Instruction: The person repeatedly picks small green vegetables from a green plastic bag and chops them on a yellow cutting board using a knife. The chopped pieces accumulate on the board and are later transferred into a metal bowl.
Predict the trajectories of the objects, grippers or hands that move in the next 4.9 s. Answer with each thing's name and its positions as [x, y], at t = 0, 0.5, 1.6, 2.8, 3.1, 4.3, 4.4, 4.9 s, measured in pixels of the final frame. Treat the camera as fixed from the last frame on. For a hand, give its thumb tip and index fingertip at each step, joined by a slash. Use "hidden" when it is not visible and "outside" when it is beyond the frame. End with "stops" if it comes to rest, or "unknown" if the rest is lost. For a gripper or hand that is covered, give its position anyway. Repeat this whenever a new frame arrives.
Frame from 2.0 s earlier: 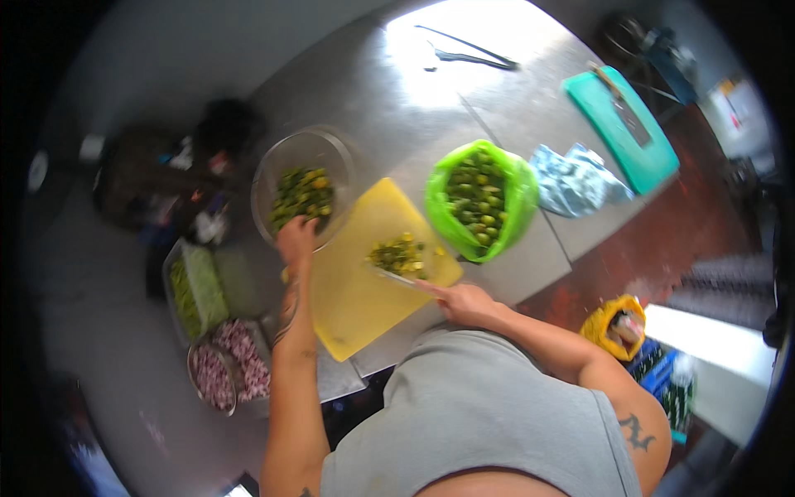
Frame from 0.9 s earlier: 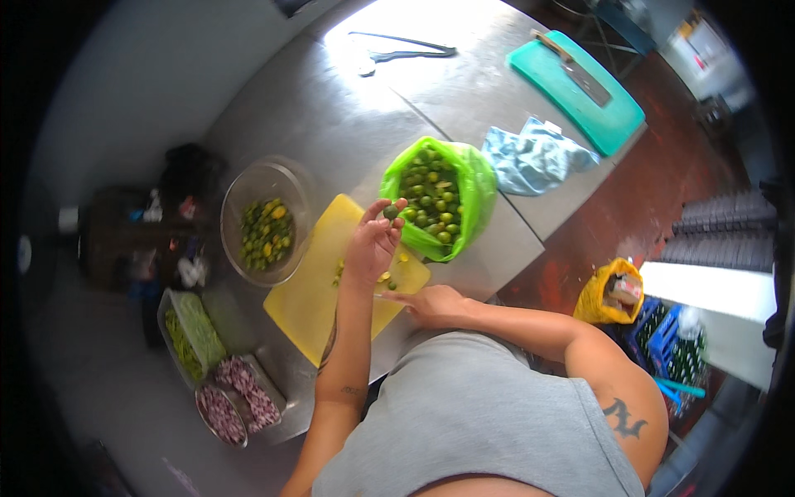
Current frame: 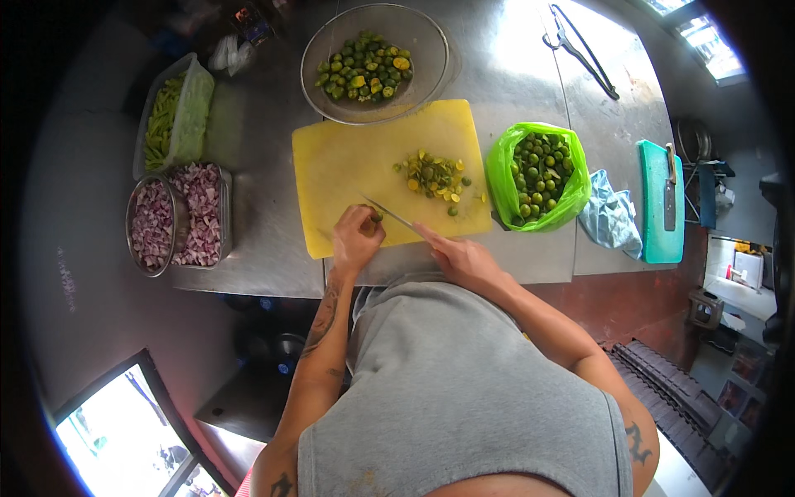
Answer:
orange-handled knife: [406, 224] [397, 220] [431, 223] [430, 231] [425, 219] [423, 210] [421, 211] [419, 234]
small green calamansi: [376, 216] [376, 217] [348, 106] hidden hidden hidden hidden hidden
small green calamansi: hidden hidden hidden hidden hidden [381, 190] [374, 208] [372, 214]
left hand: [377, 225]/[374, 217] [379, 224]/[375, 213] [350, 114]/[351, 104] [504, 186]/[517, 179] [496, 181]/[516, 185] [384, 200]/[381, 182] [376, 213]/[371, 200] [376, 217]/[369, 207]
right hand: [437, 254]/[418, 221] [421, 244]/[402, 211] [453, 253]/[442, 221] [438, 247]/[421, 209] [442, 245]/[423, 214] [447, 245]/[435, 210] [448, 247]/[434, 212] [454, 266]/[432, 234]

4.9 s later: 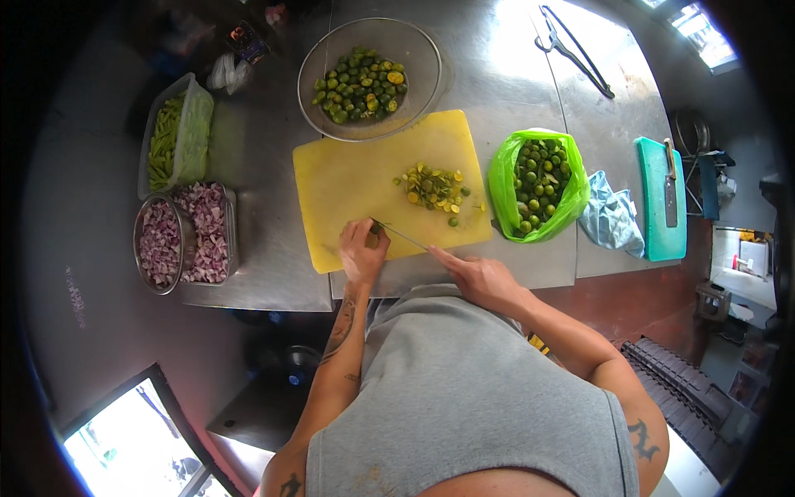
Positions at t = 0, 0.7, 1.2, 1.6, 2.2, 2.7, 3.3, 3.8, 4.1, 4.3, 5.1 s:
orange-handled knife: [421, 246] [409, 238] [432, 230] [427, 230] [424, 226] [426, 223] [588, 201] [631, 172] [614, 187] [629, 183] [612, 212]
green plastic bag of calamansi: [538, 185] [538, 185] [538, 185] [538, 185] [538, 185] [538, 185] [534, 182] [557, 170] [547, 177] [555, 175] [549, 189]
small green calamansi: [375, 227] [377, 227] [357, 156] [361, 116] [356, 114] hidden hidden hidden hidden hidden hidden
left hand: [379, 230]/[372, 221] [381, 232]/[373, 223] [360, 164]/[354, 150] [359, 123]/[361, 111] [355, 119]/[356, 109] [345, 193]/[343, 186] [496, 165]/[483, 135] [506, 155]/[513, 134] [497, 168]/[497, 144] [497, 167]/[501, 141] [512, 188]/[520, 167]
right hand: [457, 275]/[434, 245] [439, 260]/[415, 230] [453, 259]/[441, 225] [449, 258]/[437, 227] [448, 259]/[435, 227] [446, 259]/[437, 223] [545, 224]/[583, 209] [605, 188]/[637, 173] [596, 195]/[623, 183] [607, 198]/[633, 181] [580, 231]/[610, 214]

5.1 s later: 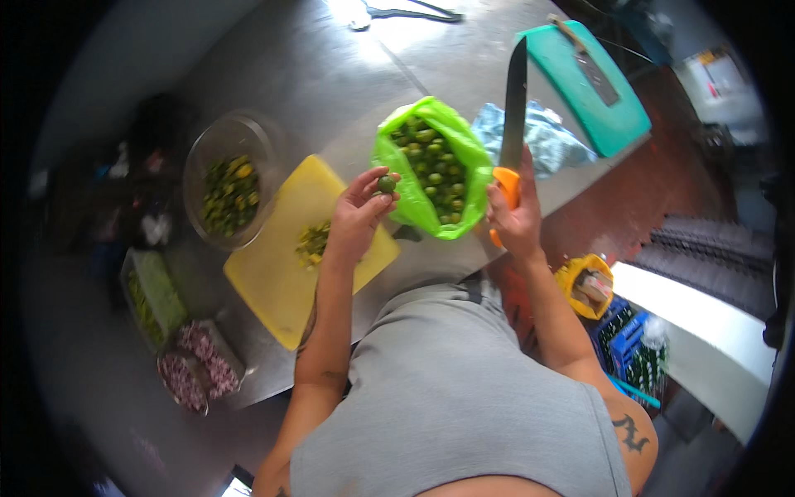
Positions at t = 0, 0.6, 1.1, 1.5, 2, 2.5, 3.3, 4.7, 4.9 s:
orange-handled knife: [511, 147] [341, 277] [341, 290] [321, 287] [357, 285] [360, 264] [353, 267] [352, 272] [339, 266]
small green calamansi: [386, 185] [297, 297] [316, 290] [319, 289] [319, 288] [254, 210] hidden hidden hidden
small green calamansi: hidden hidden hidden hidden hidden hidden hidden [352, 222] [309, 279]
left hand: [386, 198]/[385, 171] [300, 299]/[291, 295] [323, 292]/[313, 288] [325, 291]/[314, 287] [325, 288]/[311, 282] [256, 215]/[252, 205] [250, 210]/[248, 200] [353, 234]/[340, 218] [316, 280]/[307, 275]
right hand: [483, 192]/[511, 149] [373, 292]/[345, 270] [380, 306]/[348, 287] [352, 299]/[321, 282] [389, 298]/[361, 276] [394, 283]/[368, 260] [389, 287]/[361, 266] [375, 289]/[349, 269] [373, 286]/[345, 263]

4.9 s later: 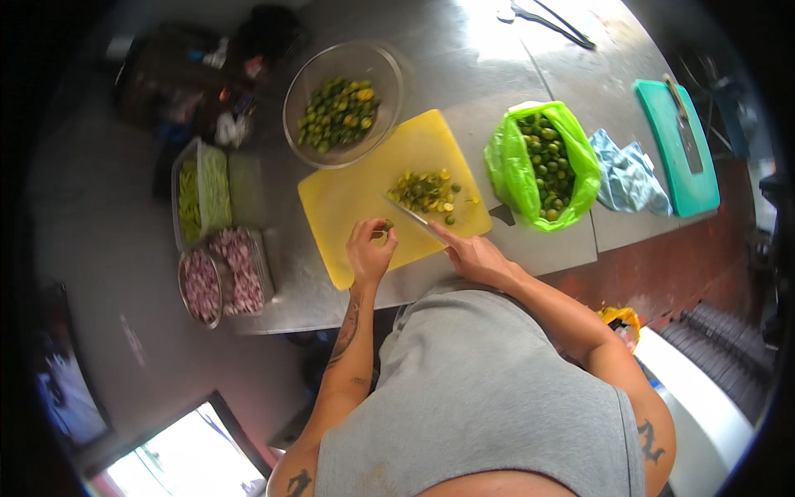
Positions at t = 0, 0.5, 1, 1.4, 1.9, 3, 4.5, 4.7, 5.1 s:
orange-handled knife: [424, 222] [418, 245] [388, 232] [438, 228] [437, 226] [440, 245] [413, 245] [416, 244] [392, 227]
small green calamansi: [388, 225] [388, 238] [390, 238] [380, 237] [344, 144] hidden hidden hidden hidden
left hand: [394, 229]/[387, 220] [394, 240]/[388, 233] [395, 242]/[387, 235] [381, 243]/[372, 230] [346, 148]/[343, 140] [540, 159]/[544, 151] [391, 239]/[382, 233] [392, 234]/[382, 228] [392, 233]/[384, 225]
right hand: [449, 253]/[431, 222] [457, 271]/[430, 242] [424, 254]/[400, 230] [467, 258]/[448, 227] [464, 252]/[445, 223] [443, 252]/[427, 231] [448, 273]/[424, 242] [452, 274]/[427, 243] [427, 253]/[403, 227]

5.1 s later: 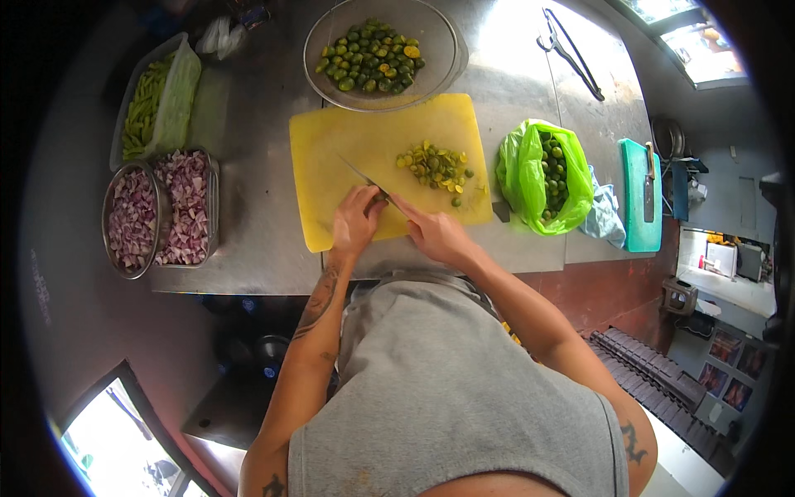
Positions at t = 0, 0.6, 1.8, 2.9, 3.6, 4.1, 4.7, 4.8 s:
orange-handled knife: [386, 194] [437, 204] [419, 201] [420, 220] [430, 211] [422, 215] [424, 220] [416, 213]
small green calamansi: [380, 198] [360, 129] hidden hidden hidden hidden hidden hidden
small green calamansi: hidden hidden hidden hidden [443, 165] [380, 203] stops
left hand: [382, 201]/[378, 190] [364, 139]/[360, 128] [499, 123]/[507, 98] [539, 154]/[552, 142] [447, 169]/[441, 156] [384, 209]/[376, 200] [388, 209]/[382, 199] [389, 208]/[383, 199]
right hand: [418, 229]/[399, 196] [454, 241]/[447, 205] [436, 236]/[423, 204] [432, 245]/[415, 215] [449, 244]/[438, 209] [450, 250]/[435, 214] [458, 251]/[438, 218] [447, 242]/[426, 210]

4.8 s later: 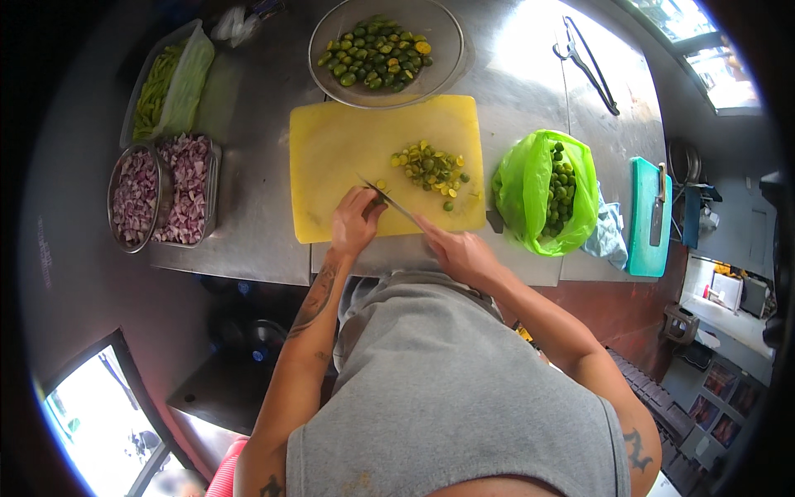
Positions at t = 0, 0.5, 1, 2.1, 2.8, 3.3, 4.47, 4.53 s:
orange-handled knife: [407, 214] [420, 227] [425, 200] [415, 195] [415, 200] [406, 213] [427, 212] [427, 211]
small green calamansi: [376, 200] [374, 202] [350, 107] hidden hidden hidden hidden hidden
small green calamansi: hidden hidden hidden hidden [450, 160] [370, 202] [356, 163] [353, 149]
left hand: [382, 206]/[377, 197] [376, 208]/[371, 197] [355, 116]/[357, 105] [504, 133]/[513, 112] [451, 171]/[452, 151] [377, 208]/[368, 197] [371, 179]/[361, 169] [367, 156]/[359, 145]
right hand: [436, 246]/[417, 211] [444, 256]/[429, 224] [442, 237]/[435, 202] [427, 237]/[417, 199] [425, 240]/[420, 201] [429, 252]/[419, 214] [442, 250]/[438, 214] [441, 248]/[439, 212]

